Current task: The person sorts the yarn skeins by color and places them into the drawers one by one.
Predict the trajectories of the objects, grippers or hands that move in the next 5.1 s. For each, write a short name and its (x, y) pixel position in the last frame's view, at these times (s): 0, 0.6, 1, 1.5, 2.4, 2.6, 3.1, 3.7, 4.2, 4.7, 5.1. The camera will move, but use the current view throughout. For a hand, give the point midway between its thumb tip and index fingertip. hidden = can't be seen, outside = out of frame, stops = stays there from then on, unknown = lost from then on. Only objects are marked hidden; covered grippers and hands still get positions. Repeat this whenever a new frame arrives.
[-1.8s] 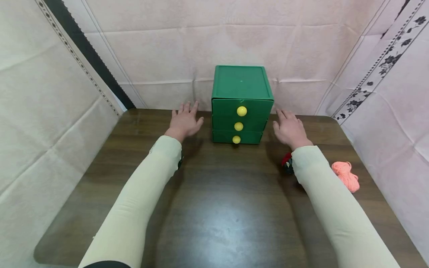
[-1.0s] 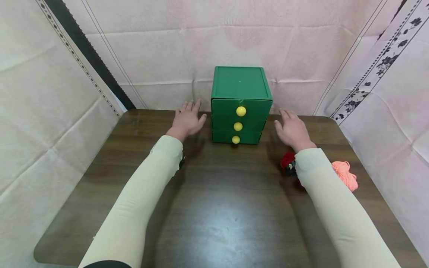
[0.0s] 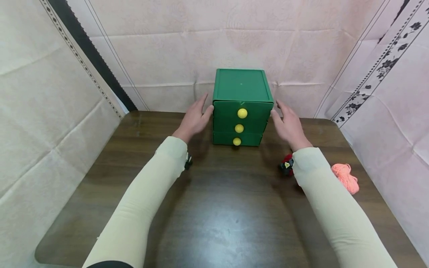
left hand: (209, 98) (216, 96) (216, 95) (218, 95) (215, 90) (215, 88) (219, 88) stops
right hand: (274, 104) (266, 103) (264, 102) (267, 102) (273, 106) (273, 108) (257, 111) (243, 112) (240, 112) stops

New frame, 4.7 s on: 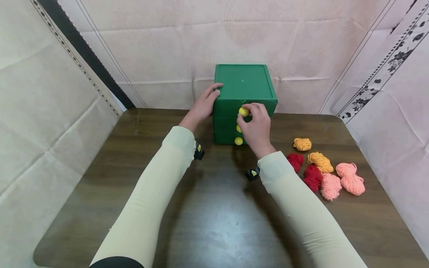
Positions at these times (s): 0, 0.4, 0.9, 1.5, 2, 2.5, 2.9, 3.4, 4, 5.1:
green drawer with yellow knob: (244, 109) (244, 111) (244, 113) (243, 118) (245, 121) stops
right hand: (238, 111) (239, 113) (239, 118) (239, 122) (240, 127) (240, 130) (241, 131) (250, 136) (264, 142) (278, 150)

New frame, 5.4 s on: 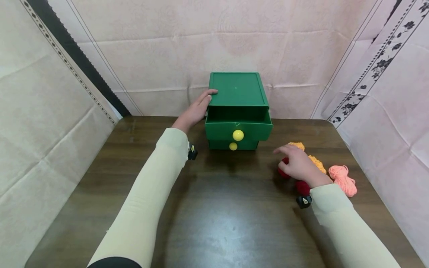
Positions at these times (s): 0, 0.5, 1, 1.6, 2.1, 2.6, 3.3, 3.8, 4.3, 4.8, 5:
red yarn skein: (284, 168) (285, 169) (285, 170) (280, 170) (280, 167) (283, 156) (288, 141) (291, 129) (290, 119) (284, 113) (280, 111)
right hand: (275, 158) (280, 167) (282, 170) (280, 168) (280, 167) (283, 156) (289, 141) (292, 128) (292, 118) (285, 112) (281, 110)

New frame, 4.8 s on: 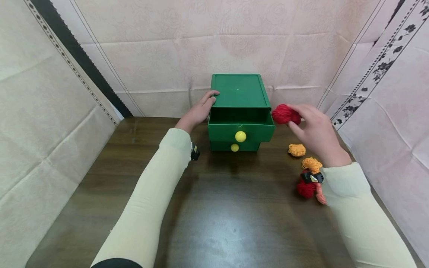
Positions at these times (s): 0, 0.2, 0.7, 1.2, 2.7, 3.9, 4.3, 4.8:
red yarn skein: (286, 115) (282, 112) (273, 109) (266, 109) (257, 121) stops
right hand: (287, 114) (283, 111) (274, 108) (266, 107) (258, 115) (277, 118) (282, 122) (288, 131)

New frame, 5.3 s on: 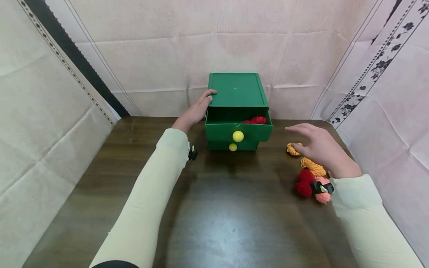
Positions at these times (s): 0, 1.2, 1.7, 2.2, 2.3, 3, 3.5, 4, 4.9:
red yarn skein: (305, 184) (305, 184) (305, 184) (305, 184) (305, 184) (303, 188) (297, 185) (292, 175) (289, 164)
right hand: (288, 138) (298, 156) (302, 166) (302, 174) (302, 176) (302, 185) (297, 186) (290, 177) (290, 165)

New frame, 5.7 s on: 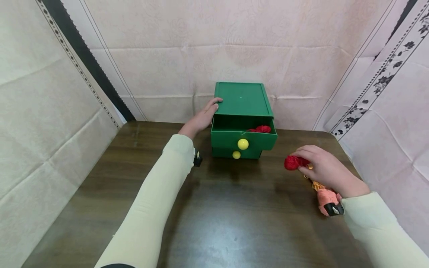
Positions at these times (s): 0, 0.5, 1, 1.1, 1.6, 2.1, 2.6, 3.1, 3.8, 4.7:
red yarn skein: (295, 162) (295, 158) (296, 151) (296, 150) (295, 142) (292, 136) (288, 130) (282, 126) (274, 121) (264, 121)
right hand: (293, 164) (294, 160) (295, 152) (295, 151) (294, 144) (291, 137) (288, 130) (281, 126) (274, 121) (262, 121)

